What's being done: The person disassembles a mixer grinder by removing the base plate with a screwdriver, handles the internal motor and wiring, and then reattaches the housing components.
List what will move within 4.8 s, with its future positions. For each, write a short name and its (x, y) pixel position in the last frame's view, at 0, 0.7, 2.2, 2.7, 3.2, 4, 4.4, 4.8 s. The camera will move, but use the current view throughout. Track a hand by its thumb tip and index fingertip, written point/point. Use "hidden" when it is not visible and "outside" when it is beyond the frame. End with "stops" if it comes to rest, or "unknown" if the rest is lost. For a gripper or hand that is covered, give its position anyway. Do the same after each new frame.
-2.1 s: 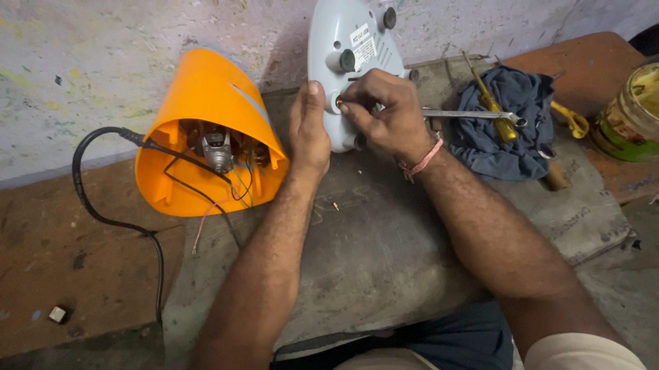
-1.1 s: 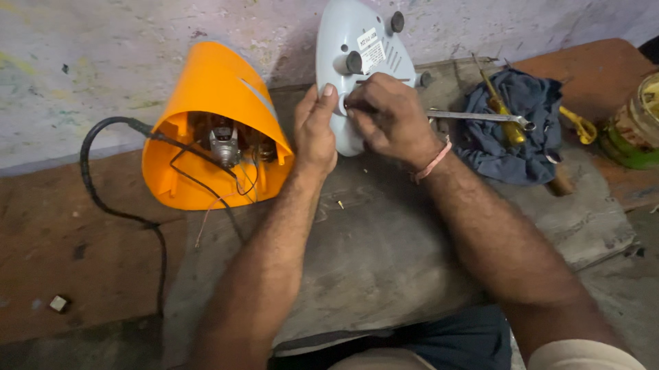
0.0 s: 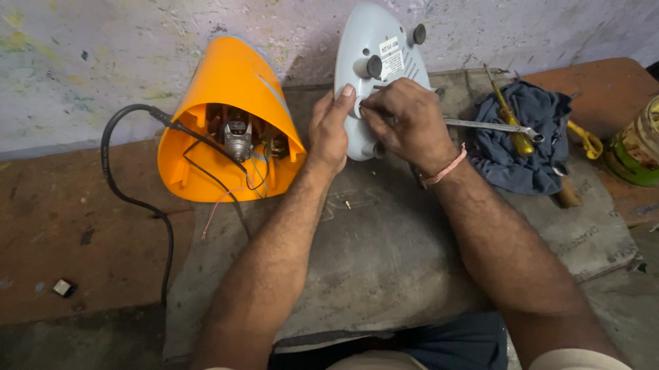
grey plastic mixer base plate: (381, 76) (382, 77) (374, 71) (375, 71) (376, 69) (380, 72) (375, 62) (373, 79)
left hand: (344, 90)/(366, 85) (347, 93)/(367, 89) (347, 95)/(366, 94) (349, 98)/(368, 98) (355, 97)/(371, 97) (351, 97)/(370, 94) (355, 100)/(375, 100) (346, 96)/(367, 98)
right hand: (366, 110)/(373, 106) (366, 116)/(372, 110) (369, 118)/(371, 110) (373, 119)/(376, 113) (375, 101)/(381, 118) (373, 119)/(375, 111) (378, 111)/(383, 110) (398, 80)/(395, 98)

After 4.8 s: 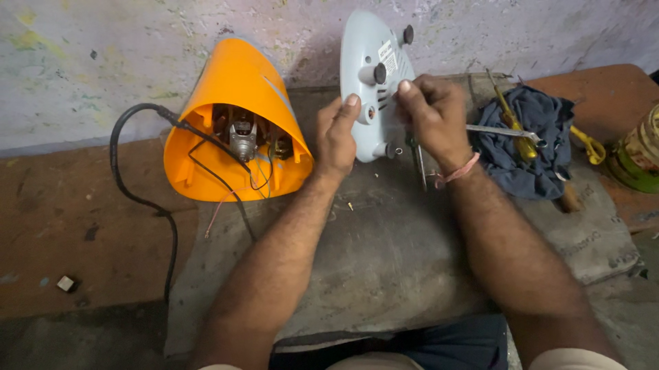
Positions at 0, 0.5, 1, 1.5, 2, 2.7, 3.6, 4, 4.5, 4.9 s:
grey plastic mixer base plate: (377, 82) (383, 88) (389, 97) (392, 94) (410, 92) (414, 86) (413, 97) stops
left hand: (351, 99)/(371, 101) (338, 96)/(361, 85) (347, 99)/(367, 92) (337, 96)/(361, 82) (350, 97)/(367, 94) (367, 116)/(371, 101) (369, 103)/(375, 99) (374, 108)/(378, 107) (375, 111)/(380, 116) (374, 112)/(379, 113)
right hand: (402, 84)/(399, 101) (374, 134)/(380, 114) (379, 123)/(378, 112) (441, 71)/(466, 44) (449, 73)/(466, 55) (456, 70)/(477, 49) (463, 70)/(464, 67) stops

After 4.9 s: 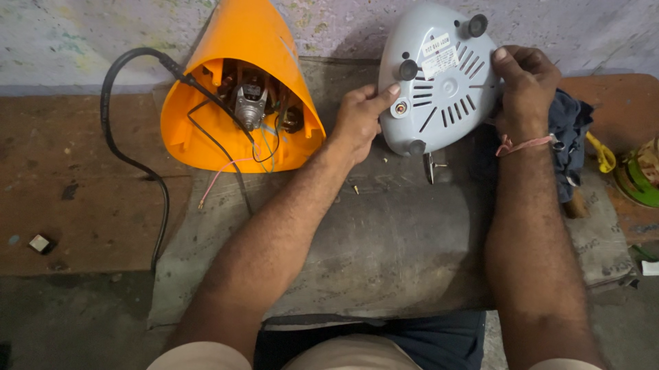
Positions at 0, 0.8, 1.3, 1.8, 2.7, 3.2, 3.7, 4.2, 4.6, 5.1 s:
right hand: (498, 55)/(501, 55) (413, 114)/(415, 100) (410, 111)/(409, 103) (416, 113)/(416, 103) (410, 110)/(406, 107) (408, 109)/(408, 99) (408, 110)/(408, 100) (405, 105)/(415, 103) (405, 101)/(416, 104) (397, 141)/(410, 98)

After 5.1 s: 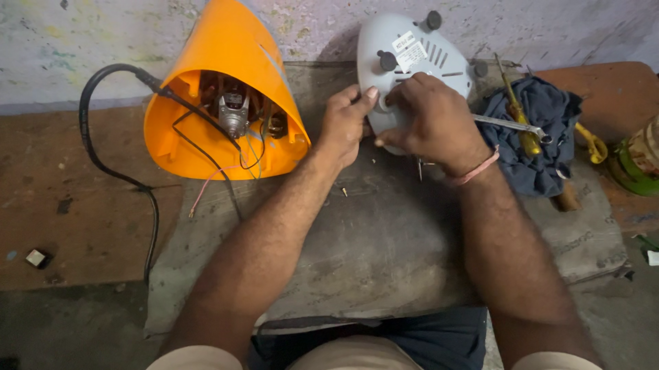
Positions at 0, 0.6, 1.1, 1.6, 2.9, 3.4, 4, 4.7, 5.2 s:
grey plastic mixer base plate: (414, 80) (402, 71) (395, 78) (393, 81) (417, 54) (414, 52) (414, 57) (416, 62) (415, 72)
left hand: (373, 89)/(382, 89) (376, 114)/(391, 78) (385, 115)/(389, 97) (383, 115)/(388, 99) (387, 109)/(399, 99) (390, 110)/(398, 100) (392, 112)/(398, 106) (393, 116)/(400, 106) (395, 114)/(405, 106)
right hand: (383, 144)/(393, 101) (397, 129)/(410, 80) (401, 135)/(407, 88) (399, 133)/(415, 86) (408, 141)/(414, 111) (409, 142)/(414, 117) (410, 144)/(409, 120) (414, 128)/(413, 120) (416, 121)/(418, 114)

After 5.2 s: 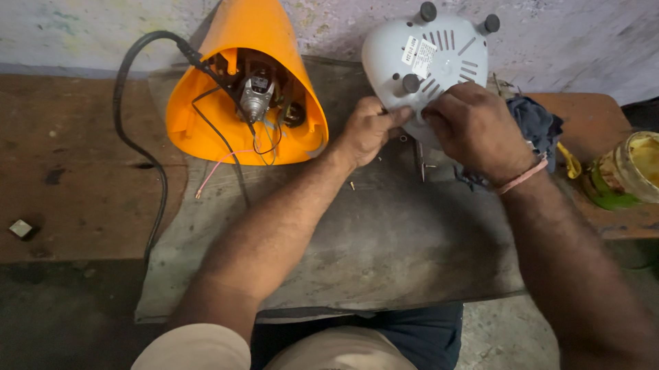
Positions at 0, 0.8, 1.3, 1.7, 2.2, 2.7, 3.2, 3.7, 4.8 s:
grey plastic mixer base plate: (428, 72) (423, 64) (427, 70) (430, 67) (426, 62) (425, 63) (428, 63) (423, 58) (465, 45)
left hand: (406, 111)/(415, 104) (409, 112)/(415, 105) (413, 114)/(416, 114) (410, 110)/(416, 104) (410, 110)/(417, 102) (407, 110)/(413, 104) (412, 110)/(412, 109) (406, 108)/(412, 104) (421, 132)/(394, 136)
right hand: (430, 118)/(433, 111) (429, 113)/(437, 114) (437, 114)/(431, 107) (436, 117)/(434, 107) (428, 110)/(435, 111) (431, 115)/(429, 109) (451, 125)/(422, 108) (428, 108)/(431, 109) (528, 95)/(521, 89)

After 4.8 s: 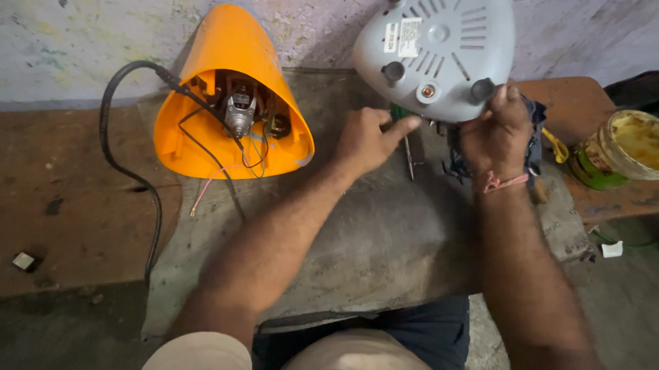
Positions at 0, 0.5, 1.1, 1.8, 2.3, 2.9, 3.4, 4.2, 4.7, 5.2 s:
grey plastic mixer base plate: (438, 46) (417, 55) (409, 72) (408, 72) (406, 64) (408, 66) (408, 65) (407, 67) (412, 66) (405, 54)
left hand: (405, 133)/(380, 140) (407, 126)/(418, 89) (406, 119)/(388, 79) (408, 125)/(383, 81) (409, 118)/(382, 86) (409, 116)/(384, 85) (408, 114)/(384, 84) (406, 112)/(381, 85) (407, 114)/(383, 86) (418, 131)/(405, 99)
right hand: (504, 90)/(497, 84) (497, 59)/(473, 57) (414, 102)/(421, 80) (411, 97)/(406, 93) (403, 102)/(412, 85) (407, 101)/(414, 92) (424, 87)/(402, 96) (418, 87)/(405, 101) (426, 87)/(410, 95) (435, 104)/(428, 76)

